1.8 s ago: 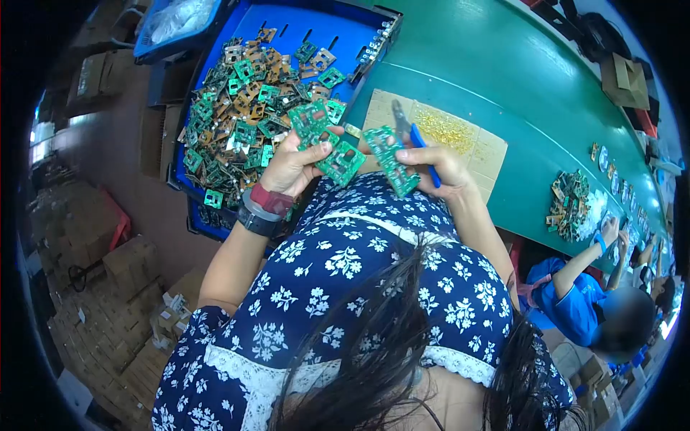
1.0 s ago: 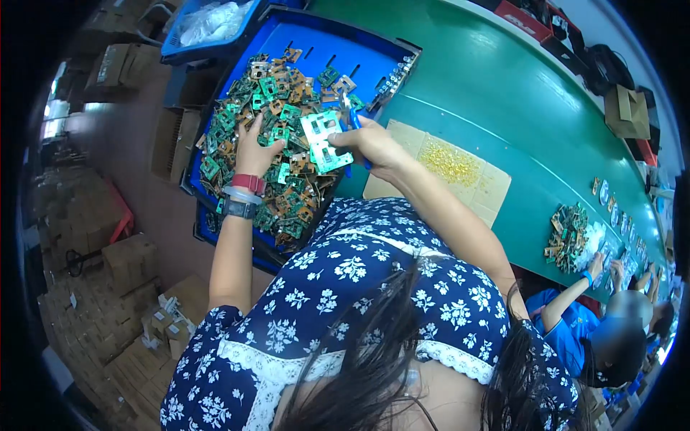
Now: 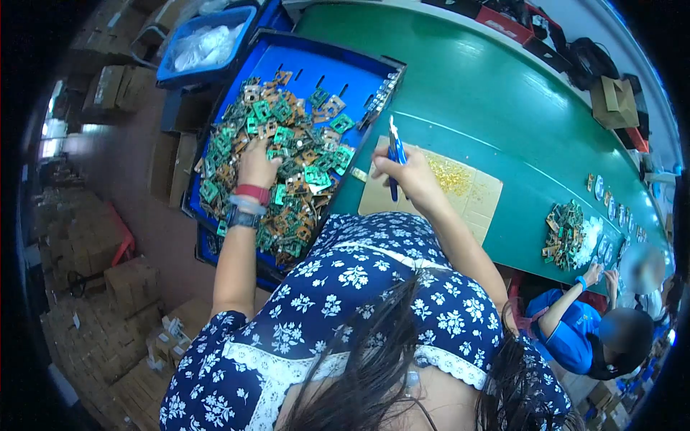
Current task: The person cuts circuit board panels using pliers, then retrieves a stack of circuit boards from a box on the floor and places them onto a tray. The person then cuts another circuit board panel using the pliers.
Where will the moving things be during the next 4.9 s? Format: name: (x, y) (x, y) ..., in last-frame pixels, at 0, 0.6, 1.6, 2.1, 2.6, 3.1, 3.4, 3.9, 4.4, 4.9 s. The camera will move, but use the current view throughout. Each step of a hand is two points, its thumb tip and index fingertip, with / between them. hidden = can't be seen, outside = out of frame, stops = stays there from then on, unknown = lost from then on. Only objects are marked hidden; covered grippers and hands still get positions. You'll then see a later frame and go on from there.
blue-handled cutting pliers: (396, 145) (480, 192) (507, 195) (470, 224) (510, 239) (511, 216) (500, 207) (501, 207) (514, 203) (499, 200)
large green circuit board panel: (378, 99) (371, 82) (443, 160) (468, 175) (467, 212) (474, 227) (468, 227) (468, 226) (468, 224) (451, 213)
left hand: (275, 147)/(268, 133) (372, 83)/(369, 74) (408, 146)/(415, 135) (455, 138)/(467, 132) (488, 171)/(484, 160) (494, 212)/(497, 188) (489, 209)/(493, 188) (488, 209)/(492, 189) (488, 206)/(490, 187) (464, 183)/(460, 168)
right hand: (377, 160)/(381, 157) (461, 199)/(455, 195) (488, 202)/(494, 188) (455, 231)/(468, 210) (509, 247)/(489, 228) (512, 239)/(536, 204) (507, 232)/(525, 196) (514, 232)/(526, 198) (520, 229)/(532, 200) (507, 212)/(506, 204)

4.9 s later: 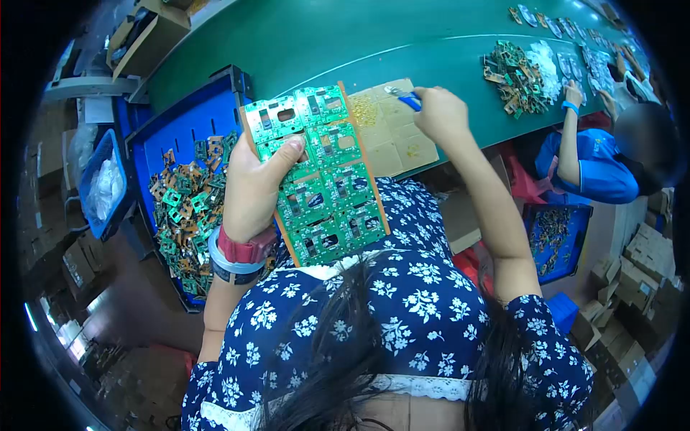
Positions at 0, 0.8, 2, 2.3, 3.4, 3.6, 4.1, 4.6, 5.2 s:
blue-handled cutting pliers: (408, 99) (403, 109) (421, 73) (405, 107) (344, 170) (344, 166) (348, 165) (368, 136) (407, 113)
large green circuit board panel: (318, 175) (326, 162) (329, 169) (315, 166) (324, 177) (326, 177) (327, 178) (326, 176) (323, 173)
left hand: (300, 137)/(295, 122) (322, 132)/(307, 103) (325, 136)/(313, 107) (304, 124)/(298, 109) (241, 109)/(311, 107) (242, 111)/(310, 99) (252, 104)/(316, 96) (251, 111)/(307, 106) (258, 113)/(299, 102)
right hand: (424, 104)/(418, 97) (429, 136)/(417, 84) (438, 92)/(431, 68) (424, 113)/(415, 98) (382, 176)/(348, 135) (385, 172)/(350, 133) (389, 168)/(351, 129) (398, 152)/(376, 113) (424, 117)/(419, 101)

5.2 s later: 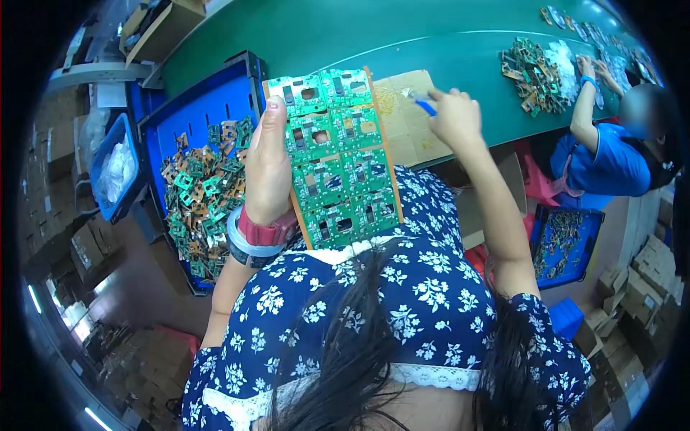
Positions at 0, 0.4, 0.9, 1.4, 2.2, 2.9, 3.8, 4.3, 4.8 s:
blue-handled cutting pliers: (424, 103) (439, 137) (412, 146) (433, 108) (450, 106) (412, 187) (420, 183) (412, 188) (436, 137)
large green circuit board panel: (336, 157) (350, 155) (349, 162) (345, 161) (342, 148) (345, 160) (346, 168) (348, 169) (347, 163)
left hand: (272, 95)/(314, 86) (291, 84)/(332, 80) (293, 89)/(332, 87) (290, 93)/(325, 91) (313, 109)/(320, 84) (304, 110)/(330, 95) (303, 115)/(332, 106) (308, 115)/(335, 104) (301, 112)/(327, 103)
right hand: (441, 108)/(436, 93) (460, 156)/(450, 111) (439, 157)/(417, 117) (451, 124)/(436, 93) (465, 128)/(458, 89) (443, 191)/(417, 158) (447, 191)/(434, 159) (443, 192)/(419, 161) (459, 153)/(442, 116)

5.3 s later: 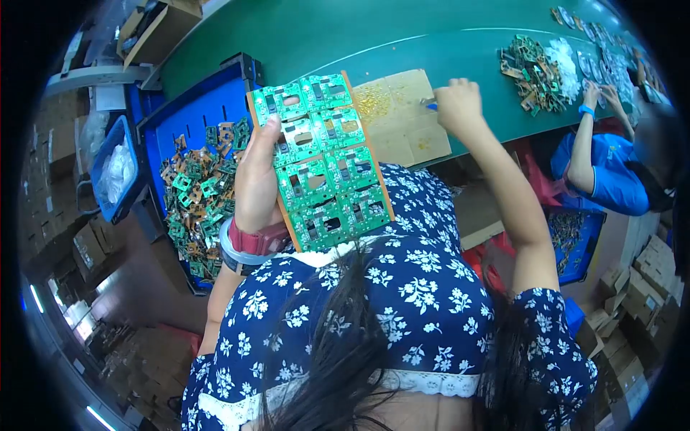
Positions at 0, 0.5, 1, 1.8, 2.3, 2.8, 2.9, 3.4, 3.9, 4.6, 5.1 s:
blue-handled cutting pliers: (432, 105) (370, 169) (364, 184) (406, 112) (426, 114) (445, 136) (436, 144) (366, 190) (357, 200) (428, 126) (409, 183)
large green circuit board panel: (322, 159) (337, 151) (335, 156) (332, 163) (329, 161) (340, 154) (327, 149) (293, 117) (295, 126) (310, 145) (302, 131)
left hand: (265, 113)/(300, 97) (263, 89)/(328, 77) unknown
right hand: (444, 100)/(443, 95) (407, 169)/(372, 132) (398, 183)/(366, 151) (430, 125)/(412, 90) (438, 115)/(435, 106) (455, 186)/(393, 145) (428, 206)/(390, 145) (403, 192)/(356, 154) (396, 194)/(348, 167) (442, 131)/(438, 116) (433, 193)/(408, 151)

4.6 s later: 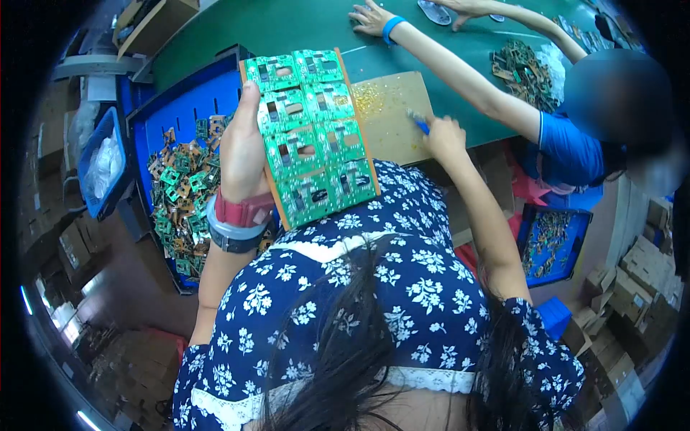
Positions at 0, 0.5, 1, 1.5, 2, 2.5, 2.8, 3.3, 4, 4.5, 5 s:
blue-handled cutting pliers: (420, 123) (412, 170) (399, 180) (393, 188) (422, 95) (427, 87) (462, 124) (435, 127) (423, 135) (412, 127) (402, 117)
large green circuit board panel: (310, 131) (303, 117) (303, 119) (309, 131) (308, 133) (305, 138) (328, 131) (328, 140) (327, 139) (326, 138) (327, 132)
left hand: (246, 84)/(290, 72) (232, 68)/(276, 53) (234, 70)/(279, 57) (249, 79)/(293, 71) (252, 87)/(291, 76) (256, 93)/(289, 80) (292, 86)/(307, 67) (299, 100)/(307, 73) unknown
right hand: (434, 128)/(431, 114) (434, 181)/(412, 138) (426, 182)/(396, 148) (435, 193)/(395, 157) (437, 112)/(427, 85) (429, 110)/(407, 97) (488, 165)/(391, 131) (442, 157)/(442, 100) (425, 164)/(421, 117) (407, 158)/(406, 119) (406, 146)/(412, 105)

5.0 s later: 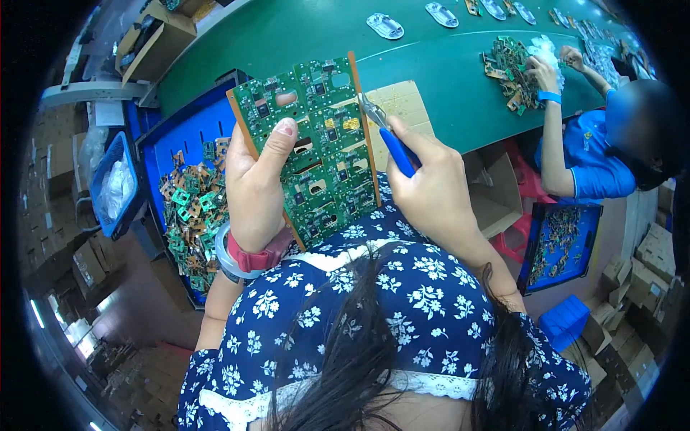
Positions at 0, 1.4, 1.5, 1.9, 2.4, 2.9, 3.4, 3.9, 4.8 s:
blue-handled cutting pliers: (386, 129) (396, 173) (406, 178) (395, 190) (465, 177) (373, 194) (348, 176) (389, 145) (390, 132)
large green circuit board panel: (312, 151) (312, 151) (308, 147) (302, 145) (301, 133) (292, 84) (252, 97) (277, 122) (313, 151)
left hand: (285, 119)/(285, 95) (280, 113)/(283, 95) (273, 112)/(277, 95) (263, 109)/(268, 90) (262, 103)/(265, 84) (226, 90)/(232, 62) (187, 133)/(186, 98) (181, 102)/(250, 69) (291, 130)/(290, 111)
right hand: (392, 156)/(396, 117) (399, 195)/(399, 158) (403, 203)/(402, 169) (399, 211)/(393, 173) (461, 196)/(466, 173) (376, 220)/(372, 177) (347, 206)/(335, 181) (401, 169)/(377, 150) (395, 158)/(377, 132)

